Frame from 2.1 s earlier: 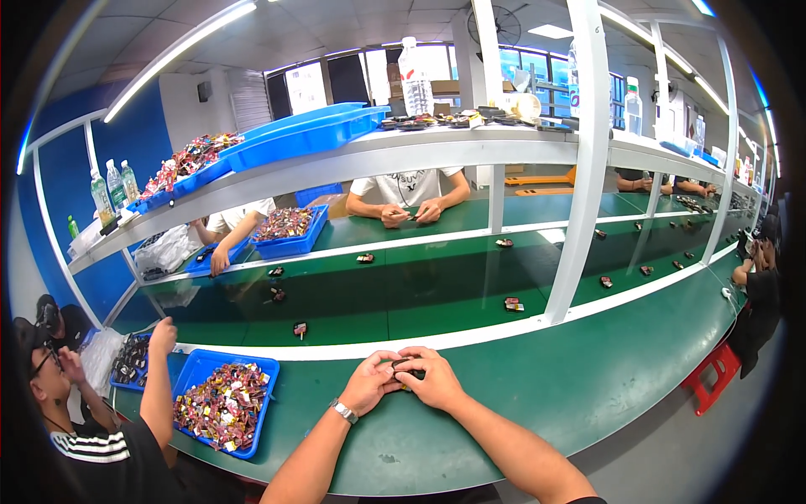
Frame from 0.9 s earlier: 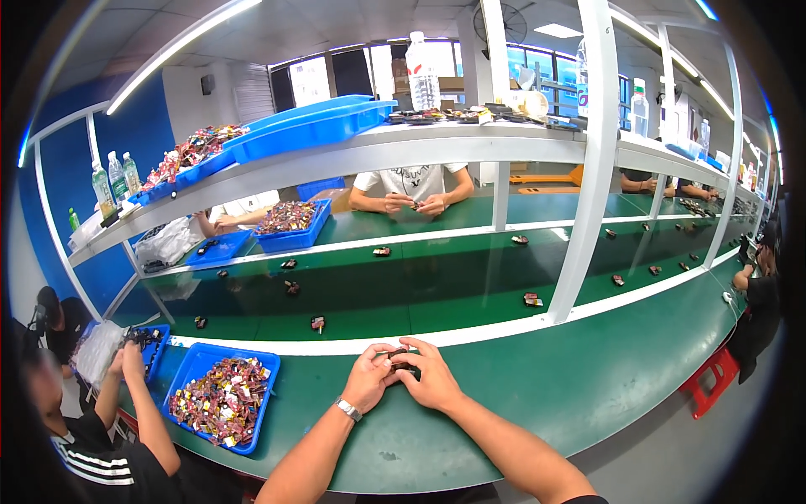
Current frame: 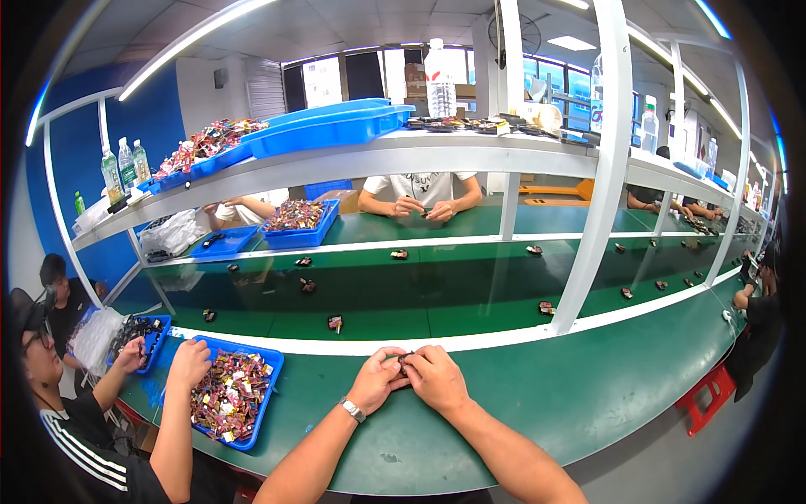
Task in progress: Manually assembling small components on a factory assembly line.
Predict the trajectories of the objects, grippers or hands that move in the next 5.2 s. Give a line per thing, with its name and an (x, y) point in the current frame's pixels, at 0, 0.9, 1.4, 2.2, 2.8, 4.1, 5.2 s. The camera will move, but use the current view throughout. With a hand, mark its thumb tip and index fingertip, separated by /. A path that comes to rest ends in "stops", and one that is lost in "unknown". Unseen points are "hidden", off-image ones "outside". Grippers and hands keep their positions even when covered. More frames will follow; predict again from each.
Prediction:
small black component with red wires and yellow battery: (404, 363) (405, 364) (407, 374) (455, 336) (482, 316) stops
small black component with red wires and yellow battery: (335, 324) (335, 324) (335, 324) (335, 324) (337, 325) (395, 367) (400, 369)
left hand: (399, 364)/(403, 354) (403, 364)/(405, 355) (402, 363)/(403, 357) (357, 340)/(358, 342) (357, 340)/(357, 354) (398, 369)/(407, 356) (399, 374)/(406, 357)
right hand: (408, 367)/(409, 361) (411, 366)/(412, 361) (411, 363)/(412, 353) (461, 329)/(463, 324) (366, 333)/(390, 315) (412, 370)/(413, 365) (409, 373)/(409, 370)

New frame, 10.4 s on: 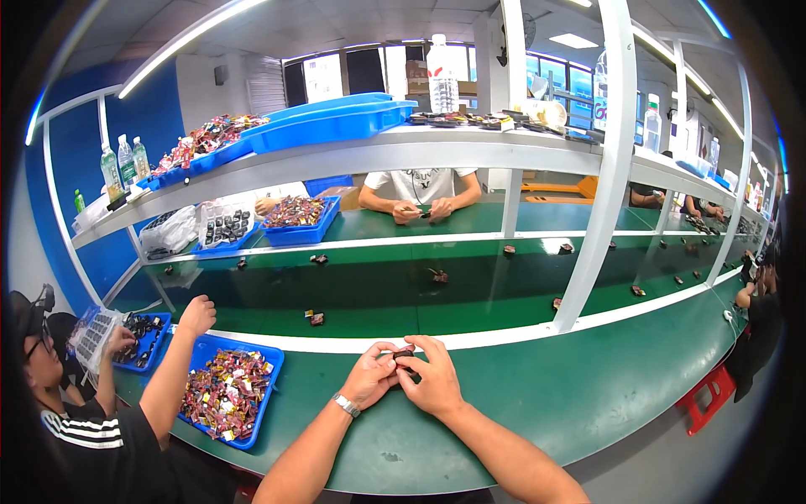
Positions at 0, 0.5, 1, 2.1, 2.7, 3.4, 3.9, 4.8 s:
small black component with red wires and yellow battery: (404, 359) (404, 359) (408, 359) (411, 363) (409, 364) (408, 363) (404, 358) (466, 314)
left hand: (393, 359)/(395, 349) (392, 359)/(393, 347) (396, 361)/(398, 350) (403, 361)/(404, 350) (402, 362)/(403, 351) (401, 362)/(402, 351) (398, 359)/(399, 348) (377, 350)/(382, 348)
right hand: (402, 370)/(401, 360) (406, 370)/(402, 358) (407, 371)/(403, 360) (414, 362)/(413, 356) (412, 365)/(410, 358) (412, 364)/(409, 359) (407, 369)/(405, 355) (405, 322)/(417, 305)

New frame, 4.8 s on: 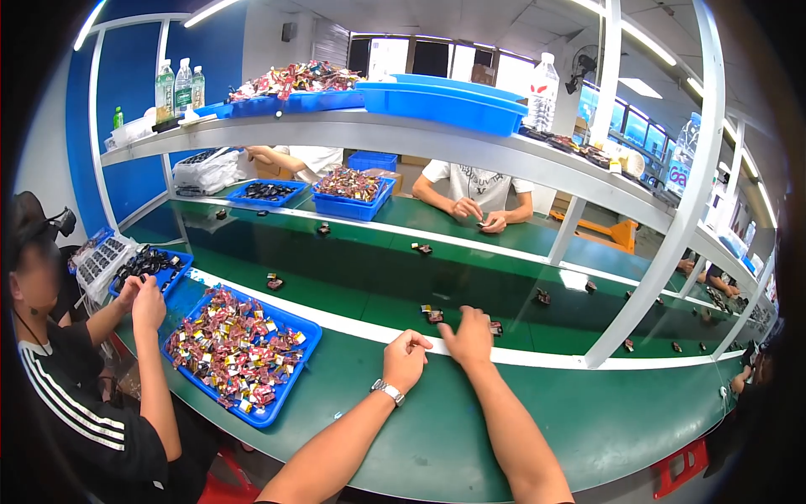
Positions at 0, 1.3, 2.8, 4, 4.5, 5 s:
small black component with red wires and yellow battery: (433, 315) (461, 371) (461, 373) (468, 369) (464, 370) (461, 371)
left hand: (418, 347)/(425, 346) (447, 368)/(455, 356) stops
right hand: (449, 325)/(466, 310) (458, 371)/(459, 361) (458, 379)/(457, 370) (454, 376)/(454, 371) stops

